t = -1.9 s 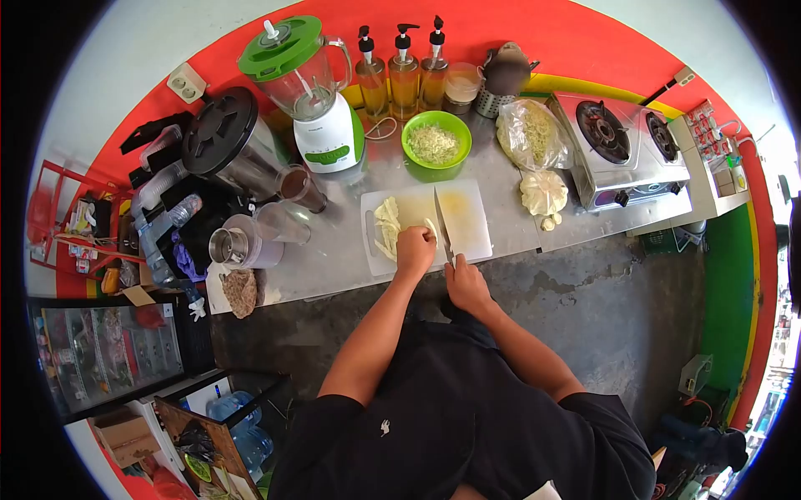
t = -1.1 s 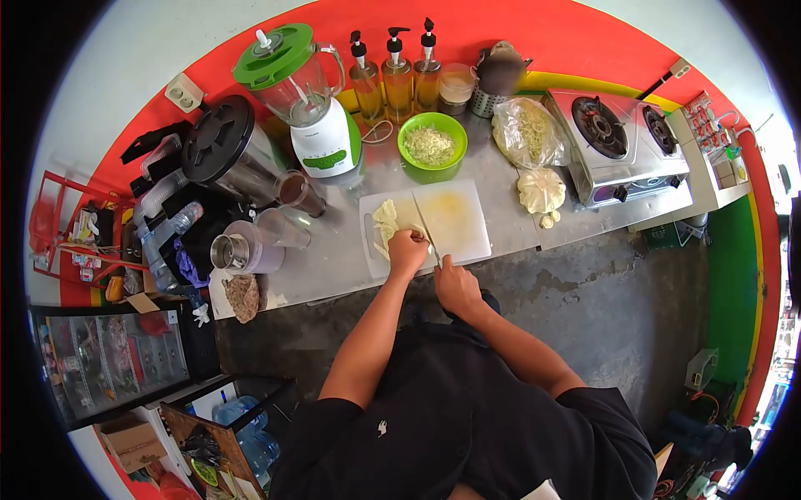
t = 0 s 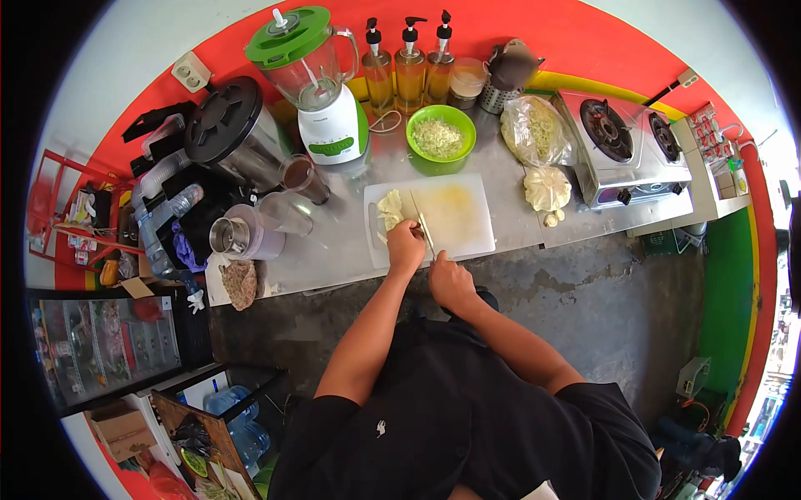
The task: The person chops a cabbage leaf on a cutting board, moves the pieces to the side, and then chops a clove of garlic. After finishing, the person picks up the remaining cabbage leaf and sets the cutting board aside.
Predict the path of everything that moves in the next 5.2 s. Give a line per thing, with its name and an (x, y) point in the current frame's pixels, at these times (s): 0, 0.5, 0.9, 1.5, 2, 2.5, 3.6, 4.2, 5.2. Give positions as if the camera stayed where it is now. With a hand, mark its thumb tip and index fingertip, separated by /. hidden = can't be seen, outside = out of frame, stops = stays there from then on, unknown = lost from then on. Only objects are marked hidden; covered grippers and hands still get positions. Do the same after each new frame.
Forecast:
kitchen knife: (424, 230) (425, 227) (417, 218) (444, 222) (454, 225) (459, 220) (454, 224) (449, 225) (446, 222)
pale cabbage leaf strip: (421, 227) (423, 229) (420, 226) (424, 228) (428, 229) (448, 220) (447, 228) stops
left hand: (415, 227)/(417, 224) (415, 230)/(417, 224) (415, 228)/(416, 224) (421, 234)/(413, 221) (420, 235)/(424, 218) (449, 224)/(451, 218) (447, 227)/(446, 223) (441, 227)/(443, 227) (439, 228)/(441, 227)
right hand: (431, 263)/(443, 261) (437, 268)/(442, 260) (425, 258)/(432, 248) (441, 261)/(454, 250) (458, 260)/(468, 250) (471, 255)/(479, 244) (463, 253)/(473, 251) (463, 254)/(468, 250) (456, 253)/(464, 247)

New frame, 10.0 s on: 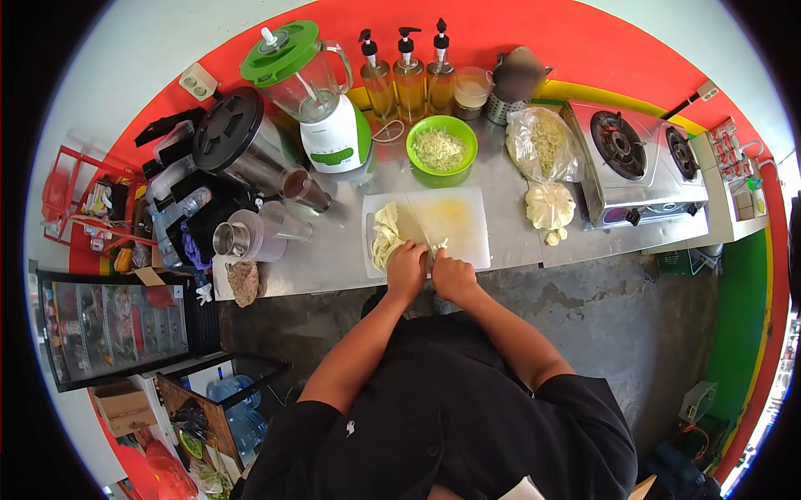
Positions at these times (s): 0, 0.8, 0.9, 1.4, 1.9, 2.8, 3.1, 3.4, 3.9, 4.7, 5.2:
kitchen knife: (425, 236) (460, 234) (469, 233) (455, 235) (452, 239) (449, 238) (448, 237) stops
pale cabbage leaf strip: (427, 250) (430, 250) (437, 247) (452, 241) (451, 242) (449, 244) (448, 245) (446, 242) (446, 241) (442, 247) (442, 249)
left hand: (424, 249)/(426, 249) (428, 250)/(428, 248) (436, 247)/(436, 245) (451, 241)/(451, 239) (448, 241)/(448, 240) (447, 246)/(448, 242) (444, 244)/(445, 241) (442, 243)/(442, 242) (442, 242)/(441, 241) (440, 246)/(439, 243) (440, 248)/(438, 247)
right hand: (436, 268)/(446, 260) (462, 272)/(475, 270) (468, 270)/(482, 269) (460, 269)/(471, 265) (462, 273)/(467, 263) (460, 273)/(467, 265) (459, 274)/(465, 264) (452, 270)/(464, 265) (449, 268)/(462, 261) (450, 267)/(457, 257) (451, 268)/(462, 263)

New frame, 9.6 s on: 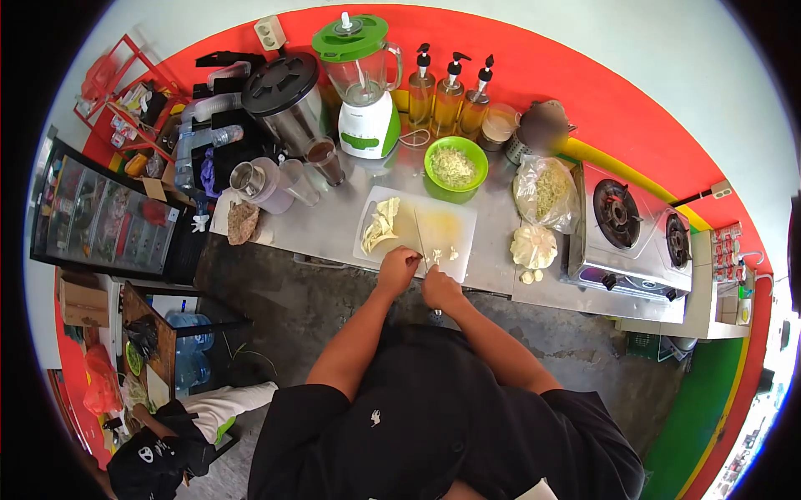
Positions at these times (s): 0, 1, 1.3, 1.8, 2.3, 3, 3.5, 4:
kitchen knife: (422, 246) (431, 234) (428, 238) (427, 240) (428, 233) (427, 239) (419, 234) (439, 232)
left hand: (419, 257)/(417, 254) (422, 253)/(422, 251) (423, 250)/(422, 249) (421, 252)/(421, 249) (420, 249)/(419, 249) (419, 250)/(420, 248) (416, 245)/(415, 243) (407, 240)/(406, 235)
right hand: (428, 279)/(436, 274) (432, 269)/(443, 265) (430, 272)/(437, 269) (423, 276)/(433, 273) (423, 265)/(435, 264) (420, 271)/(432, 271) (413, 269)/(425, 267) (433, 264)/(445, 262)

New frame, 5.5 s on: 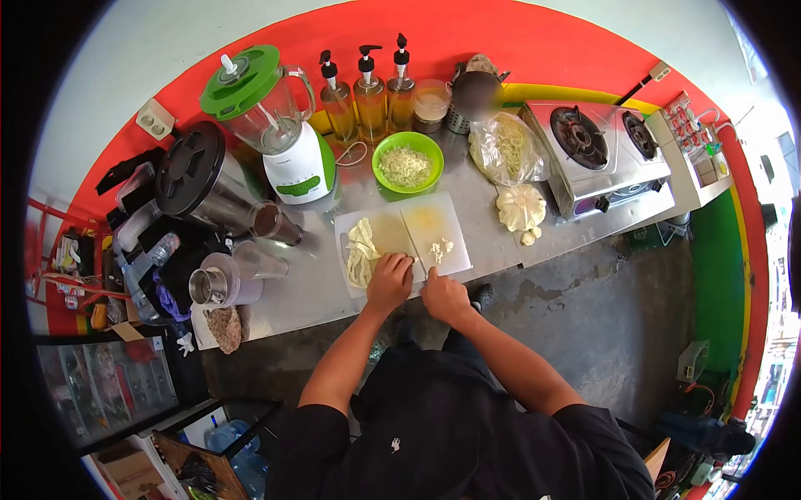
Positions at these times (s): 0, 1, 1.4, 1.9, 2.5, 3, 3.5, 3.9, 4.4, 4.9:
kitchen knife: (416, 250) (411, 247) (408, 244) (411, 251) (409, 249) (407, 244) (421, 251) (431, 242) (420, 246) (412, 249)
right hand: (425, 285)/(435, 278) (426, 280)/(431, 269) (424, 283)/(428, 270) (425, 286)/(429, 273) (420, 280)/(427, 268) (421, 280)/(428, 267) (433, 287)/(442, 276) (456, 275)/(459, 263) (439, 275)/(443, 264) (433, 274)/(437, 267)

